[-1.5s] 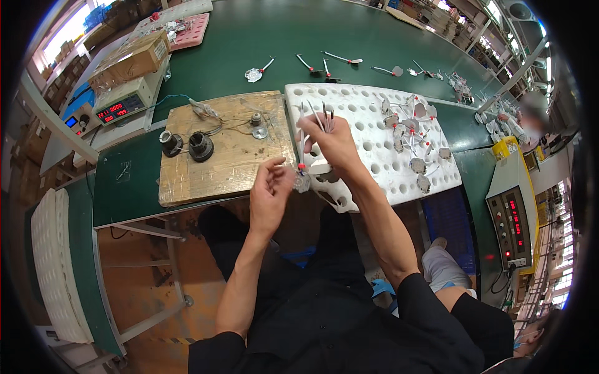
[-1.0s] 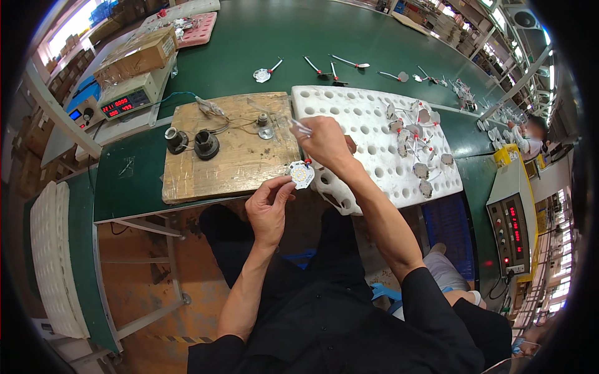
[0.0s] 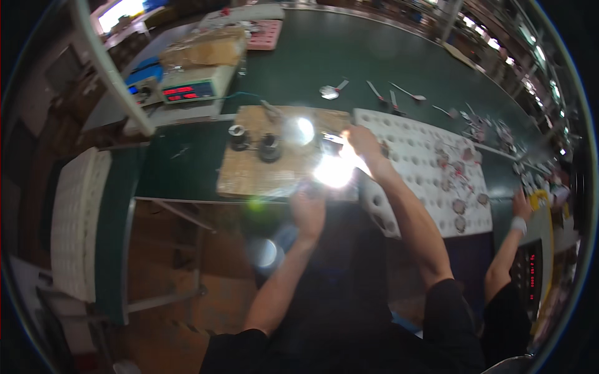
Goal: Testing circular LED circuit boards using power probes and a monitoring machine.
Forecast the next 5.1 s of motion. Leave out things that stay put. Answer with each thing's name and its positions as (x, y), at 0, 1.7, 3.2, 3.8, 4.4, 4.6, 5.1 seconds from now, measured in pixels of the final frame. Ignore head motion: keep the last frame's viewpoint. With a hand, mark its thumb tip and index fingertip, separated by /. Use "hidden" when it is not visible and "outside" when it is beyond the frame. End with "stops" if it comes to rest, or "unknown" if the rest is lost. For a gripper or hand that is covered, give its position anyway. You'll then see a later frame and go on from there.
round LED board with white lead: (332, 171) (340, 168) (343, 75) stops
bunch of wired LED boards: (360, 145) (365, 144) (410, 192) (402, 192) (408, 200) (411, 203) (437, 215)
left hand: (325, 185)/(323, 181) (334, 181)/(333, 180) (398, 189)/(388, 175) (379, 182)/(372, 169) (413, 184)/(414, 173) (416, 178)/(416, 174) (411, 164)/(411, 158)
right hand: (341, 149)/(343, 144) (352, 145)/(352, 140) (414, 174)/(403, 184) (401, 181)/(399, 180) (405, 192)/(414, 170) (406, 195)/(424, 169) (440, 195)/(447, 177)

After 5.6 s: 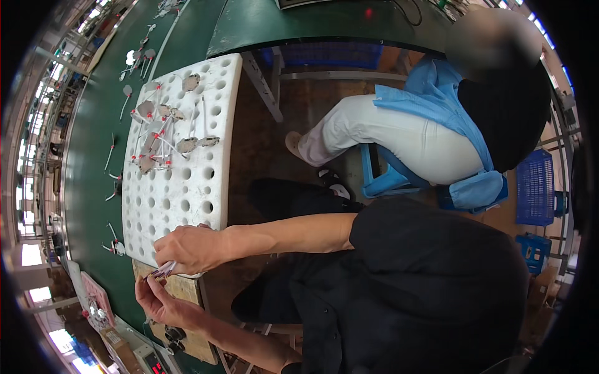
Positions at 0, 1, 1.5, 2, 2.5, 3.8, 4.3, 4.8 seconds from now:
bunch of wired LED boards: (178, 257) (191, 267) (190, 258) (194, 260) (192, 259) (187, 217) (189, 222) (185, 227)
left hand: (151, 278)/(142, 273) (157, 285)/(153, 274) (161, 270)/(152, 267) (161, 273)/(153, 271) (152, 277)/(149, 265) (182, 278)/(175, 267) (185, 289)/(179, 281) (187, 287)/(183, 281)
right hand: (174, 267)/(171, 262) (187, 279)/(187, 271) (184, 268)/(192, 264) (189, 270)/(192, 266) (189, 267)/(186, 264) (172, 225)/(177, 220) (181, 225)/(183, 220) (184, 231)/(175, 226)

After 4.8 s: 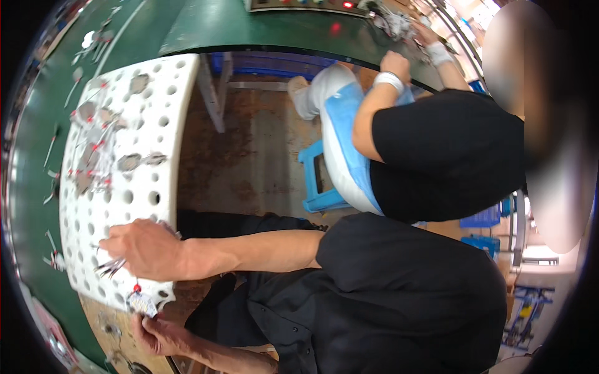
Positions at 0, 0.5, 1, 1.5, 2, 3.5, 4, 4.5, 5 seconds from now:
round LED board with white lead: (142, 304) (147, 318) (133, 324) (131, 316) (129, 320) (121, 346) (65, 287) stops
bunch of wired LED boards: (131, 254) (115, 278) (105, 297) (104, 287) (103, 301) (100, 299) (107, 233) (120, 239) (121, 245)
left hand: (140, 320)/(134, 313) (152, 342)/(144, 333) (145, 348)/(142, 346) (143, 343)/(139, 342) (144, 342)/(141, 341) (133, 361)/(129, 361) (91, 304)/(81, 298) (128, 252)/(110, 242) (124, 252)/(113, 244)
right hand: (130, 258)/(120, 253) (111, 300)/(114, 289) (110, 310)/(108, 302) (112, 302)/(106, 293) (115, 321)/(105, 306) (101, 318)/(101, 305) (81, 249)/(89, 251) (100, 246)/(97, 237) (111, 257)/(110, 243)

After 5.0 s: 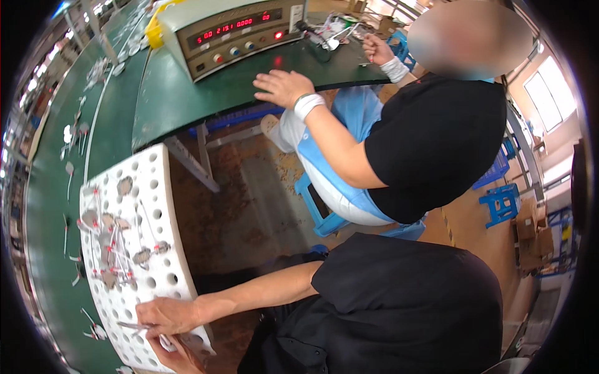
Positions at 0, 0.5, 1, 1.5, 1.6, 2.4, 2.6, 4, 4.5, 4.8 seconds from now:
round LED board with white lead: (165, 341) (165, 345) (205, 325) (213, 320) (218, 311) hidden hidden (209, 352) outside outside
bunch of wired LED boards: (159, 325) (162, 321) (190, 287) (195, 289) (201, 280) (188, 322) (192, 325) (178, 302) (169, 359) (163, 373)
left hand: (163, 330)/(152, 325) (160, 349)/(156, 344) (188, 321)/(192, 305) (216, 313)/(212, 300) (224, 313)/(214, 303) (160, 339)/(159, 330) (159, 345)/(159, 338) (221, 358)/(215, 358) outside outside
right hand: (154, 337)/(149, 325) (156, 328)/(157, 334) (166, 304)/(167, 304) (169, 300)/(171, 298) (173, 293)/(176, 292) (180, 340)/(181, 330) (184, 343)/(185, 334) (162, 318)/(158, 314) (169, 373)/(166, 368) outside

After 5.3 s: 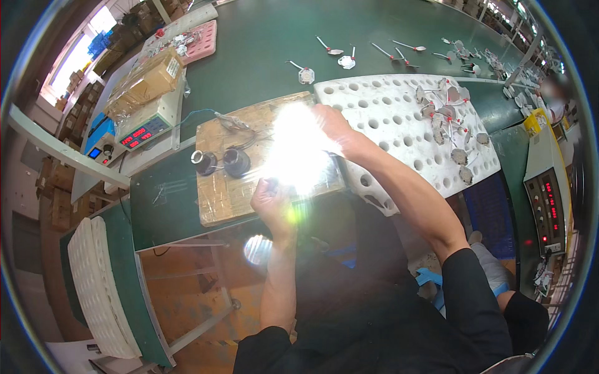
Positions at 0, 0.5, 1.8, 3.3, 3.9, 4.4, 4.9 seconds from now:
round LED board with white lead: (298, 164) (304, 154) (302, 152) (366, 78) stops
bunch of wired LED boards: (328, 128) (322, 124) (322, 123) (412, 217) (434, 224) (451, 233) (464, 240)
left hand: (293, 174)/(290, 169) (294, 172)/(289, 163) (292, 171)/(290, 164) (422, 192)/(421, 187) (451, 206)/(443, 204) (461, 213)/(464, 210) (440, 226)/(441, 223)
right hand: (313, 126)/(314, 125) (312, 129)/(316, 126) (308, 126)/(309, 119) (408, 216)/(405, 217) (436, 221)/(427, 218) (455, 225)/(444, 221) (462, 226)/(459, 216)

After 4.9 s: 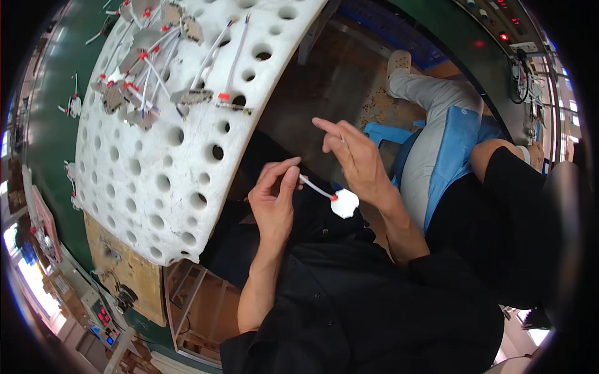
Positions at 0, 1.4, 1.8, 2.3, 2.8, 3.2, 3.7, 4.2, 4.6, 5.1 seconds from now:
round LED board with white lead: (344, 203) (310, 206) (315, 224) (313, 224) (309, 228) (305, 218) (293, 198) (301, 223) (251, 272) (162, 282)
bunch of wired LED boards: (352, 159) (325, 186) (324, 191) (325, 200) (324, 206) (325, 198) (326, 180) (332, 180) (237, 219) (126, 251)
left hand: (297, 169)/(297, 159) (274, 175)/(276, 169) (271, 178)/(274, 172) (274, 176)/(278, 170) (279, 178)/(281, 176) (273, 182)/(286, 178) (289, 209)/(271, 196) (282, 231)/(284, 232) (237, 276)/(241, 278) (168, 292)/(161, 290)
right hand: (331, 144)/(319, 126) (292, 184)/(292, 183) (290, 186)/(292, 186) (293, 183)/(293, 186) (294, 181)/(292, 187) (302, 156)/(296, 160) (310, 134)/(303, 134) (297, 153)/(290, 146) (197, 229)/(189, 219) (124, 267)/(123, 255)

